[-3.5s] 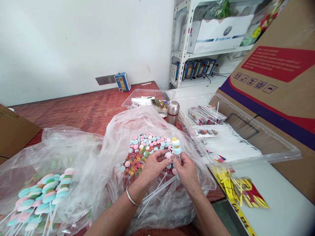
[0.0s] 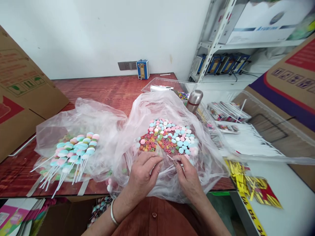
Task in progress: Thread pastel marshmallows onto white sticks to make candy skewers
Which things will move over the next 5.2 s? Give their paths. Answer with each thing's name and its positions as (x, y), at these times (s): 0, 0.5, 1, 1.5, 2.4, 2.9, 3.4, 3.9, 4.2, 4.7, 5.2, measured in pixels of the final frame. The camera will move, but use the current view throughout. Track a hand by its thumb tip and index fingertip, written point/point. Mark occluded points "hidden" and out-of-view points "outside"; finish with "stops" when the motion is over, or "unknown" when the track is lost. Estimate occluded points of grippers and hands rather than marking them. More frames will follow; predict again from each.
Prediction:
marshmallow skewer with orange candy: (170, 158) (180, 155) (203, 149) (188, 149) (187, 149) (182, 150) (180, 151) (181, 155) (173, 150) (158, 141) (156, 140)
blue marshmallow: hidden hidden hidden hidden (181, 148) (177, 142) (175, 142) (180, 155) (173, 150) (158, 141) (156, 140)
left hand: (158, 163)/(163, 159) (174, 158)/(181, 151) (176, 142)/(177, 147) (175, 139)/(176, 141) (185, 150)/(182, 147) (182, 145)/(177, 140) (180, 145)/(176, 141) (177, 159)/(183, 153) (154, 142)/(159, 141) (150, 141)/(151, 144) (150, 141)/(152, 143)
right hand: (177, 162)/(172, 161) (182, 159)/(179, 159) (200, 151)/(196, 154) (184, 149)/(184, 151) (187, 147)/(184, 153) (185, 155)/(179, 145) (184, 159)/(176, 151) (183, 158)/(179, 161) (177, 155)/(175, 159) (164, 144)/(162, 146) (161, 143)/(160, 145)

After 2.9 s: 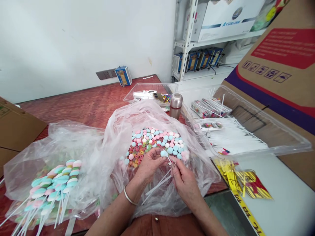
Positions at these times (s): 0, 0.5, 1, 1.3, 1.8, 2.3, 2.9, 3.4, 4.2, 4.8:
marshmallow skewer with orange candy: (170, 161) (168, 163) (170, 166) (163, 160) (147, 154) (145, 153) (150, 155) (155, 160) (178, 155) (179, 155)
blue marshmallow: (164, 153) (162, 153) (169, 165) (163, 160) (147, 154) (145, 153) (150, 155) (156, 160) (178, 156) (179, 155)
left hand: (168, 157)/(165, 150) (167, 157)/(163, 152) (167, 171)/(172, 162) (142, 156)/(147, 153) (139, 154)/(141, 156) (139, 154)/(142, 156) (140, 149)/(143, 149) (150, 152)/(153, 152) (168, 152)/(171, 155) (173, 165)/(170, 162)
right hand: (173, 166)/(166, 155) (174, 171)/(164, 162) (173, 168)/(170, 172) (167, 165)/(166, 169) (153, 157)/(152, 158) (149, 156)/(149, 157) (156, 158)/(153, 158) (164, 169)/(157, 162) (179, 163)/(178, 163) (179, 163)/(179, 161)

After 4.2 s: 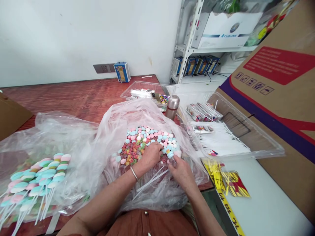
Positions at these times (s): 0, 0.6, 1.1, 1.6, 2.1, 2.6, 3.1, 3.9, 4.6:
marshmallow skewer with orange candy: (170, 154) (172, 154) (173, 153) (169, 154) (165, 161) (162, 165) (162, 161) (150, 161) (150, 160)
blue marshmallow: (170, 155) (172, 154) (173, 154) (169, 155) (166, 163) (163, 167) (163, 164) (152, 163) (152, 162)
blue and pink marshmallow: hidden (162, 160) (165, 163) (163, 160) (155, 150) (156, 151) (159, 155) (146, 157) (146, 156)
left hand: (161, 151)/(164, 153) (166, 162)/(163, 160) (168, 165)/(164, 162) (166, 162)/(166, 157) (159, 152)/(156, 150) (158, 155)/(158, 148) (160, 158)/(162, 153) (136, 152)/(137, 152) (141, 150)/(139, 152)
right hand: (171, 161)/(170, 162) (171, 162)/(171, 160) (167, 159)/(165, 156) (164, 163)/(162, 162) (166, 168)/(166, 177) (164, 170)/(158, 175) (162, 166)/(156, 169) (158, 168)/(156, 174) (158, 168)/(155, 174)

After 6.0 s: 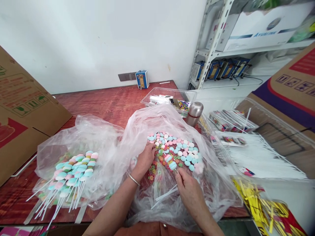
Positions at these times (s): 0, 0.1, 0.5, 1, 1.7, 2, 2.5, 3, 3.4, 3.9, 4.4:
marshmallow skewer with orange candy: (171, 163) (171, 164) (172, 164) (172, 165) (174, 170) (190, 155) (189, 149) (186, 156) (188, 157) (179, 157) (181, 156)
blue marshmallow: (173, 166) (173, 166) (174, 166) (173, 168) (175, 173) (191, 158) (189, 158) (187, 158) (189, 159) (185, 159) (182, 160)
blue and pink marshmallow: (168, 158) (168, 159) (169, 159) (169, 159) hidden hidden hidden hidden hidden hidden (178, 152)
blue and white marshmallow: hidden hidden hidden hidden hidden hidden hidden (181, 168) (174, 164) (168, 165) (173, 168)
left hand: (155, 149)/(158, 148) (156, 149)/(159, 149) (164, 153)/(162, 150) (166, 152)/(166, 149) (175, 158)/(178, 165) (177, 152)/(181, 151) (175, 155)/(180, 154) (181, 168)/(183, 162) (176, 165)/(176, 160) (171, 166)/(168, 162) (176, 169)/(173, 165)
right hand: (177, 172)/(176, 179) (178, 173)/(177, 181) (179, 174)/(178, 182) (179, 176)/(177, 184) (178, 178)/(171, 177) (191, 164)/(189, 168) (186, 153)/(186, 156) (182, 164)/(186, 169) (185, 163)/(186, 169) (179, 163)/(179, 166) (176, 166)/(174, 164)

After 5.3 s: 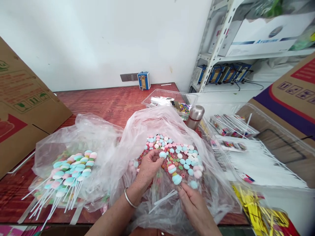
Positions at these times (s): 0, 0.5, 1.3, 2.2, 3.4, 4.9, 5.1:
marshmallow skewer with orange candy: (174, 174) (173, 175) (168, 172) (157, 178) (93, 161) stops
white stick: hidden hidden hidden hidden (171, 181) (180, 174) (177, 172)
blue marshmallow: (177, 179) (176, 181) (169, 177) (157, 183) (91, 167) stops
left hand: (167, 157)/(163, 152) (169, 163)/(166, 155) (164, 151)/(164, 157) unknown
right hand: (177, 185)/(174, 194) (176, 184)/(172, 194) (171, 186)/(168, 193) (162, 190)/(156, 187) (177, 189)/(170, 182) (192, 186)/(187, 184) (189, 181)/(184, 180)

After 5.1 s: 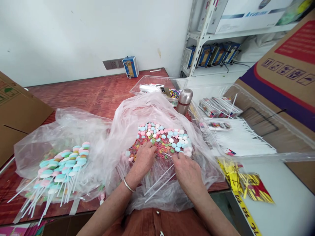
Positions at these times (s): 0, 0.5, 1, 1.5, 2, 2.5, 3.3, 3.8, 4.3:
white stick: (169, 155) (165, 152) (168, 173) (159, 168) (152, 167) (187, 161) (185, 150) (185, 151) (183, 153)
left hand: (155, 152)/(156, 153) (149, 153)/(149, 153) (143, 171)/(147, 170) (140, 160)/(144, 160) (145, 163)/(145, 162) (166, 149)/(171, 148) (172, 146)/(171, 145) (172, 147)/(173, 144) (178, 155)/(178, 147)
right hand: (180, 161)/(176, 161) (175, 157)/(172, 158) (180, 176)/(177, 179) (170, 174)/(167, 175) (161, 172)/(159, 173) (191, 165)/(186, 164) (177, 150)/(173, 150) (178, 153)/(176, 152) (177, 153)/(177, 152)

